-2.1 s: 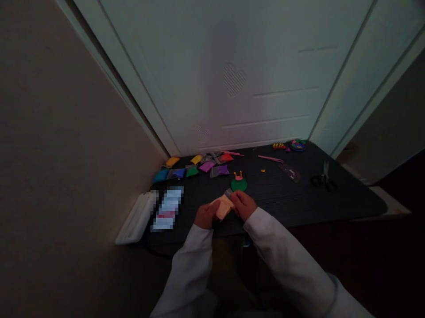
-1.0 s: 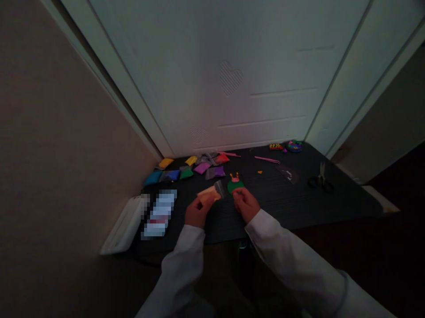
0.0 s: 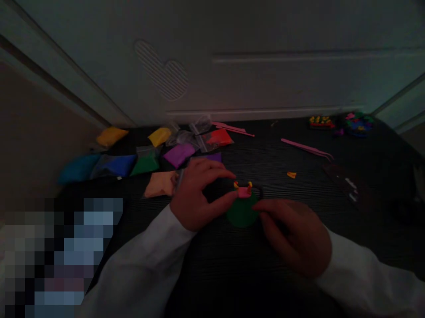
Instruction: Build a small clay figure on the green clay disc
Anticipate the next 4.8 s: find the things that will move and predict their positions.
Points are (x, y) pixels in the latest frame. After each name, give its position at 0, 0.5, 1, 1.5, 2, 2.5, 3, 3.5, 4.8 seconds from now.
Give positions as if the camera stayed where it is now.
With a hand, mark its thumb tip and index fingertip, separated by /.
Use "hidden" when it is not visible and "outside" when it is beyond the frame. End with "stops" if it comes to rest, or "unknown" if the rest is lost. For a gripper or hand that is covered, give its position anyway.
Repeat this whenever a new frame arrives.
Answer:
left hand: (235, 194)/(234, 179) (238, 195)/(238, 181) (237, 193)/(237, 183) (237, 194)/(238, 184) (236, 193)/(238, 185) (238, 195)/(239, 186) (239, 198)/(239, 185) (240, 205)/(240, 172) (238, 234)/(236, 225)
right hand: (266, 220)/(253, 210) (259, 193)/(257, 175) (250, 194)/(250, 182) (250, 196)/(249, 185) (250, 195)/(249, 186) (251, 196)/(249, 188) (250, 197)/(248, 187) (262, 196)/(256, 180) (264, 239)/(262, 228)

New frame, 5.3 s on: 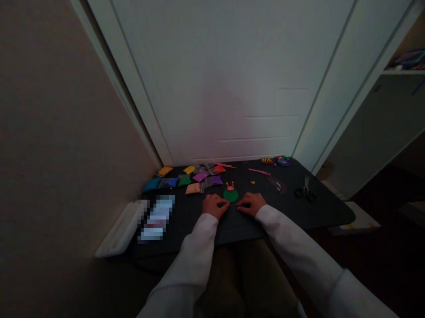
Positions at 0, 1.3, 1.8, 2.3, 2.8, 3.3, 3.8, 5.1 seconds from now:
right hand: (238, 209)/(237, 205) (240, 207)/(239, 203) (240, 207)/(239, 202) (240, 204)/(240, 201) (241, 198)/(242, 197) (242, 198)/(242, 196) (244, 199)/(243, 191) (250, 204)/(249, 202)

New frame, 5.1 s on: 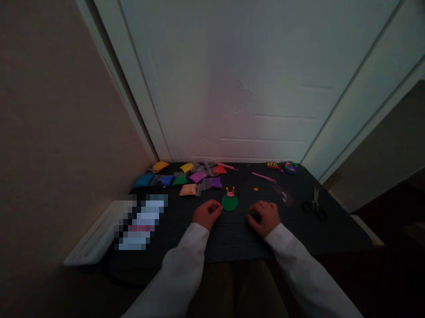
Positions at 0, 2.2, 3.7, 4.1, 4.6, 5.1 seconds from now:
left hand: (222, 208)/(221, 208) (206, 199)/(207, 201) (229, 193)/(227, 188) stops
right hand: (252, 217)/(252, 214) (214, 241)/(208, 238) (232, 194)/(232, 185) stops

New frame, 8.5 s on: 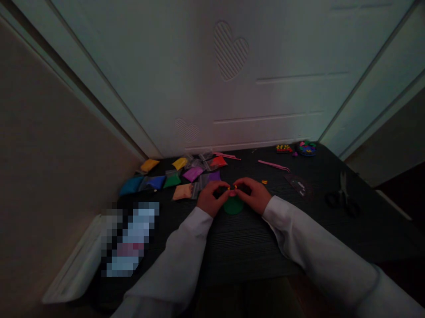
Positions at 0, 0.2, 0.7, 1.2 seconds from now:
left hand: (230, 192)/(229, 187) (230, 193)/(229, 187) (230, 193)/(229, 185) (212, 188)/(211, 175)
right hand: (237, 192)/(234, 186) (237, 193)/(234, 186) (236, 193)/(233, 185) (245, 183)/(242, 175)

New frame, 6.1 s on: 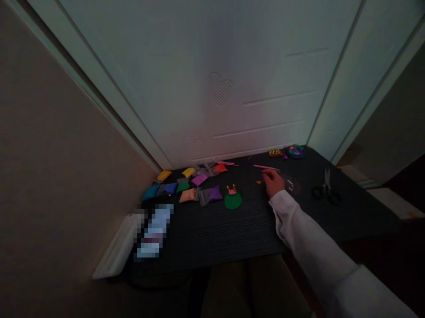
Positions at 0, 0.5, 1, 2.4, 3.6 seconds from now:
bag of dark purple clay: (211, 194) (211, 194) (213, 191) (216, 184) (215, 183)
right hand: (264, 175)/(262, 172) (264, 175)/(263, 173) (263, 175)/(262, 172) (263, 175)/(262, 173) (240, 223)/(238, 214)

